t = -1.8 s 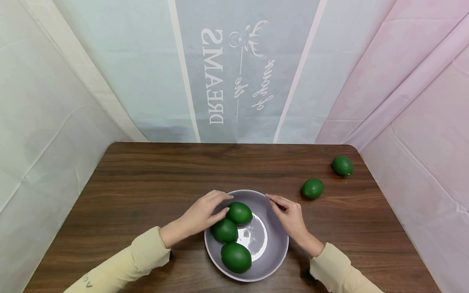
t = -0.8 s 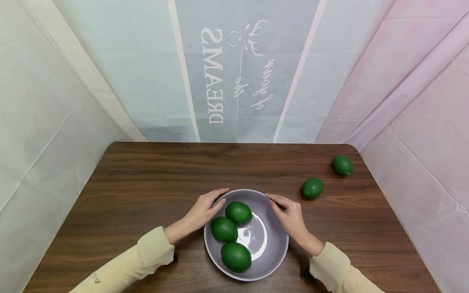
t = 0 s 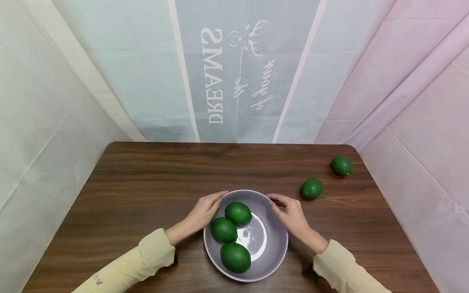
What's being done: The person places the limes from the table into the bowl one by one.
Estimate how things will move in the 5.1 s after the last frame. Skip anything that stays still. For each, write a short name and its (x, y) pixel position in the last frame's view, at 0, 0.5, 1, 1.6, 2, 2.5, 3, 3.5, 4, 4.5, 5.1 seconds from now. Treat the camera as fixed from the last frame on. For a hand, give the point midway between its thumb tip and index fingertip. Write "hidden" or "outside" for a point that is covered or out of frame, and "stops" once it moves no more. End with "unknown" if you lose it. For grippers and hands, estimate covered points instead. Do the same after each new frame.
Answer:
right hand: (272, 201) (273, 203) (285, 199) (293, 196) (298, 194) (300, 194) (303, 191) stops

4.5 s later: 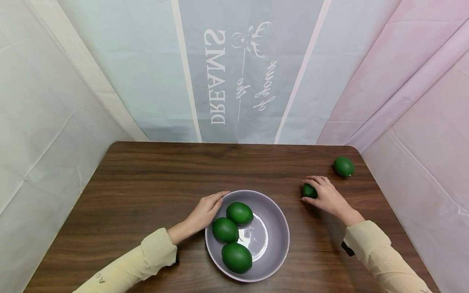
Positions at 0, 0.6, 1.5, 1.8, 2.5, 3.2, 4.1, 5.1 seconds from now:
green lime: (312, 190) (311, 191) (310, 193) (308, 194) (304, 196) (298, 198) (292, 199) (283, 205)
right hand: (308, 191) (307, 191) (306, 194) (304, 195) (298, 198) (291, 202) (285, 206) (276, 212)

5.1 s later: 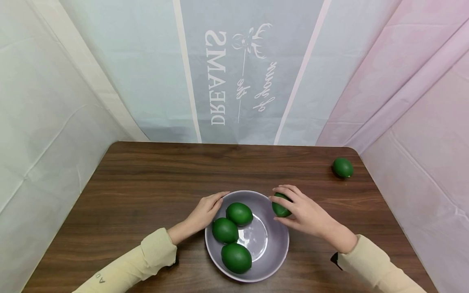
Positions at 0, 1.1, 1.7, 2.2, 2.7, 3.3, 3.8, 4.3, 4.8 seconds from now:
green lime: (283, 204) (271, 215) (267, 220) (265, 224) (264, 227) (260, 230) stops
right hand: (276, 212) (264, 225) (261, 230) (261, 234) (259, 238) (258, 234) (266, 221) (275, 215) (283, 209)

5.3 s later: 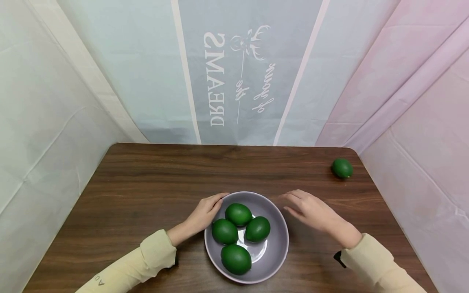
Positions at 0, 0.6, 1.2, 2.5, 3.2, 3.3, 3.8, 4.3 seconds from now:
right hand: (287, 206) (294, 200) (301, 195) (315, 187) (326, 184) (327, 184) (334, 182) (340, 180)

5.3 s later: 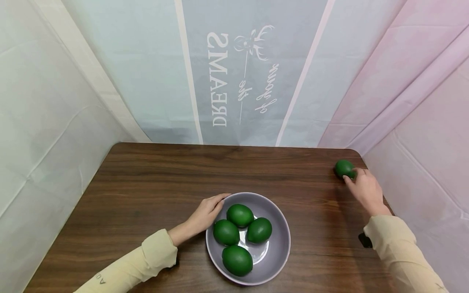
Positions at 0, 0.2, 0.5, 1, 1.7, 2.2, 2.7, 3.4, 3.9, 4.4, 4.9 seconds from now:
green lime: (345, 169) (345, 169) (345, 169) (345, 170) (345, 170) (344, 169) (344, 168) (341, 167) (338, 167) (338, 165) (338, 162)
right hand: (356, 174) (357, 173) (358, 170) (358, 168) (356, 165) (355, 164) (351, 164) (347, 166) (345, 165) (345, 162) (344, 160)

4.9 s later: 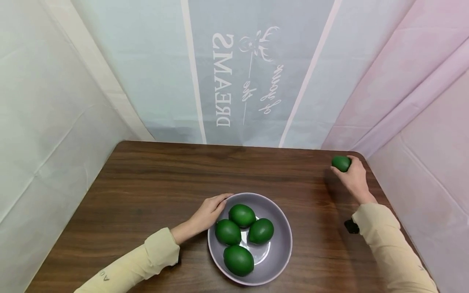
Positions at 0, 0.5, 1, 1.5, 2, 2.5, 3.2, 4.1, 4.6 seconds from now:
green lime: (341, 164) (342, 163) (339, 162) (337, 162) (336, 163) (331, 166) (328, 170) (320, 177) (315, 181)
right hand: (348, 162) (348, 160) (344, 160) (342, 160) (341, 161) (336, 162) (332, 168) (323, 175) (318, 180)

